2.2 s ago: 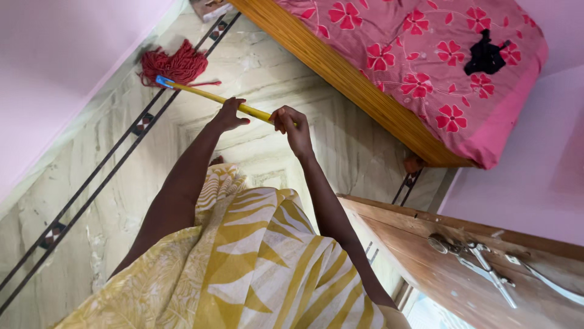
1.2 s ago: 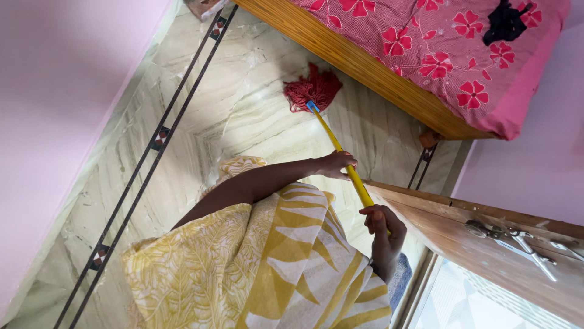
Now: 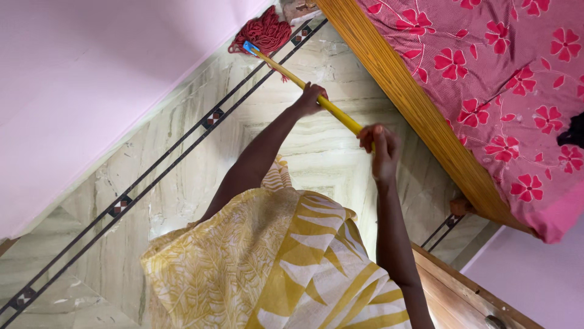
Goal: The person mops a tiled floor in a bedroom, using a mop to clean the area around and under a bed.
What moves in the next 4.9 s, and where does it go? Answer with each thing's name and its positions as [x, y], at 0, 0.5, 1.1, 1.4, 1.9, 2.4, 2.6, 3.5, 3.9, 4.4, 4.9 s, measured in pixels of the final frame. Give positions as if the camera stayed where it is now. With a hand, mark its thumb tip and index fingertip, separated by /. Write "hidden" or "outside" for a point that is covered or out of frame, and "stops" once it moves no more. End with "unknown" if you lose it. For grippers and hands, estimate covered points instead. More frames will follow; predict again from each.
red string mop with yellow handle: [292, 77] [354, 155] [420, 221] [404, 210] [325, 147] [293, 77] [306, 97] [416, 217] [390, 192] [330, 98] [304, 100]
left hand: [332, 110]/[331, 100] [373, 206]/[373, 196] [407, 251]/[406, 241] [399, 246]/[397, 234] [358, 177]/[347, 171] [319, 109]/[314, 83] [336, 139]/[337, 124] [402, 240]/[400, 231] [389, 223]/[384, 212] [366, 133]/[362, 126] [340, 131]/[336, 125]
right hand: [380, 129]/[363, 140] [428, 271]/[407, 267] [421, 313]/[417, 306] outside/[430, 317] [395, 273]/[387, 252] [326, 136]/[322, 143] [360, 176]/[351, 184] [420, 304]/[410, 298] [433, 302]/[412, 288] [428, 233]/[405, 223] [352, 192]/[345, 196]

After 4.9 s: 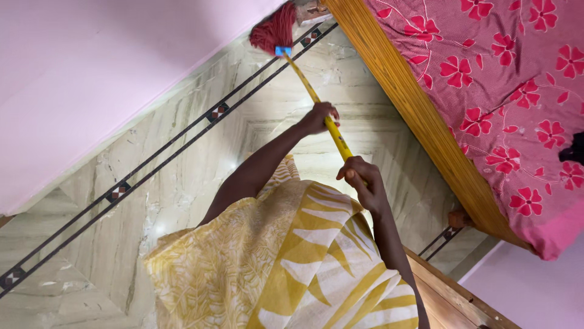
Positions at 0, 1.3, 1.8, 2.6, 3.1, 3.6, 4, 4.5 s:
red string mop with yellow handle: [308, 86] [318, 123] [276, 96] [398, 209] [396, 226] [329, 160] [278, 95] [320, 117]
left hand: [342, 124]/[338, 118] [338, 165]/[338, 160] [319, 130]/[317, 122] [396, 254]/[400, 248] [397, 273]/[400, 264] [356, 210]/[355, 203] [315, 130]/[313, 122] [348, 160]/[346, 154]
right hand: [348, 175]/[341, 180] [381, 223]/[372, 226] [369, 155]/[353, 163] [443, 327]/[418, 316] outside [428, 277]/[408, 270] [362, 156]/[346, 161] [393, 207]/[377, 209]

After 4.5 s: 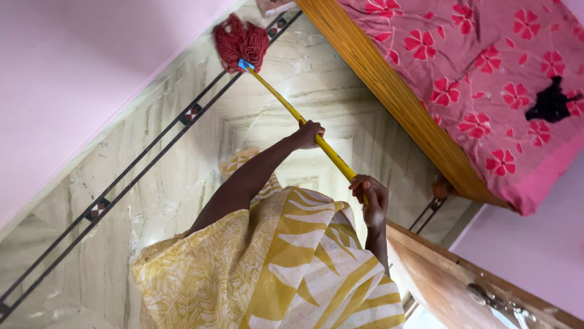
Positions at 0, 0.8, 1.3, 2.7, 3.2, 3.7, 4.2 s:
red string mop with yellow handle: [286, 104] [409, 204] [379, 170] [346, 140] [409, 220] [377, 208] [272, 152]
left hand: [323, 145]/[319, 140] [394, 236]/[394, 231] [372, 199]/[371, 193] [359, 175]/[357, 170] [390, 248]/[394, 246] [371, 237]/[372, 233] [313, 178]/[303, 172]
right hand: [366, 182]/[352, 187] [422, 280]/[404, 278] [393, 242]/[377, 241] [391, 230]/[377, 231] [432, 317]/[406, 306] [438, 325]/[407, 304] [347, 229]/[332, 230]

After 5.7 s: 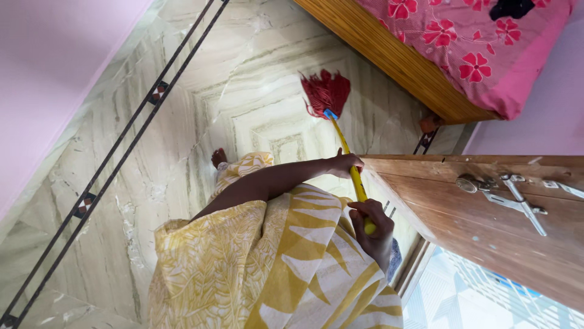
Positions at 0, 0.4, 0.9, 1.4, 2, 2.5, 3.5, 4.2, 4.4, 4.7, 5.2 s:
red string mop with yellow handle: [343, 142] [335, 139] [243, 94] [145, 48] [244, 99] [332, 140] [169, 85] [180, 72] [223, 78] [293, 93] [339, 118]
left hand: [357, 181]/[358, 176] [344, 171]/[345, 170] [287, 139]/[289, 134] [210, 79]/[207, 75] [295, 138]/[294, 129] [352, 166]/[351, 168] [230, 112]/[227, 106] [243, 94]/[244, 83] [279, 109]/[281, 102] [327, 129]/[328, 125] [363, 154]/[363, 148]
right hand: [352, 211]/[352, 205] [324, 198]/[326, 193] [266, 169]/[263, 154] [201, 110]/[196, 106] [293, 175]/[288, 166] [336, 215]/[334, 204] [230, 154]/[226, 149] [253, 125]/[248, 124] [292, 145]/[287, 143] [336, 175]/[329, 169] [373, 204]/[373, 191]

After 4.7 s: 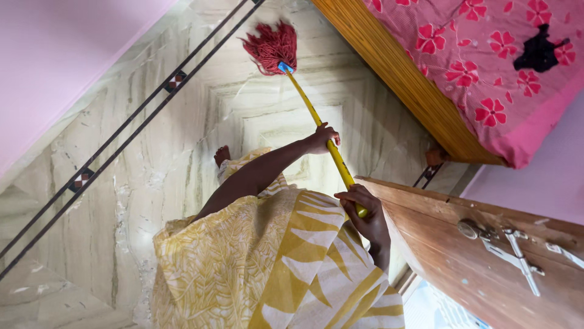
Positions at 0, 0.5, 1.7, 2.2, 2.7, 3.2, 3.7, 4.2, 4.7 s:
red string mop with yellow handle: [311, 110] [353, 142] [165, 59] [257, 113] [361, 174] [349, 146] [259, 58] [202, 37] [310, 129]
left hand: [337, 149]/[339, 145] [369, 180]/[369, 174] [221, 81]/[211, 79] [298, 147]/[302, 141] [357, 207]/[360, 202] [344, 185]/[347, 179] [288, 109]/[288, 103] [255, 78]/[251, 69] [345, 169]/[344, 159]
right hand: [343, 202]/[337, 195] [375, 237]/[376, 224] [205, 132]/[195, 123] [295, 211]/[288, 204] [345, 256]/[346, 246] [329, 223]/[330, 212] [270, 148]/[267, 138] [243, 112]/[239, 99] [371, 215]/[367, 198]

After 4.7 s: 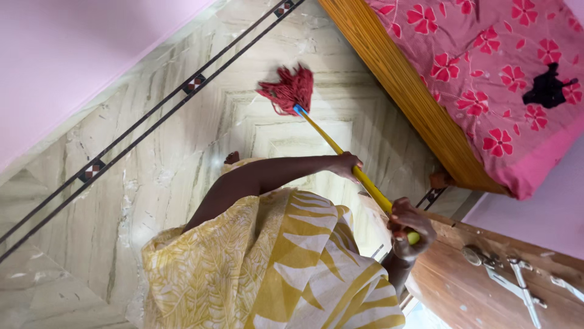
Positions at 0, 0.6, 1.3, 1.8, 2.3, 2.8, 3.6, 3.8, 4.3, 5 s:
red string mop with yellow handle: [331, 143] [372, 173] [258, 89] [188, 40] [283, 115] [378, 176] [333, 130] [294, 97] [216, 76] [330, 169]
left hand: [357, 184]/[357, 174] [367, 206]/[370, 199] [294, 128]/[292, 122] [246, 65]/[238, 48] [323, 167]/[323, 150] [375, 213]/[380, 203] [335, 169]/[338, 158] [308, 146]/[311, 132] [263, 115]/[256, 101] [343, 213]/[343, 201]
right hand: [393, 230]/[389, 213] [370, 246]/[368, 233] [311, 171]/[308, 165] [247, 57]/[238, 64] [359, 197]/[344, 194] [384, 245]/[372, 237] [341, 201]/[334, 196] [310, 178]/[304, 173] [269, 142]/[262, 145] [363, 266]/[347, 249]

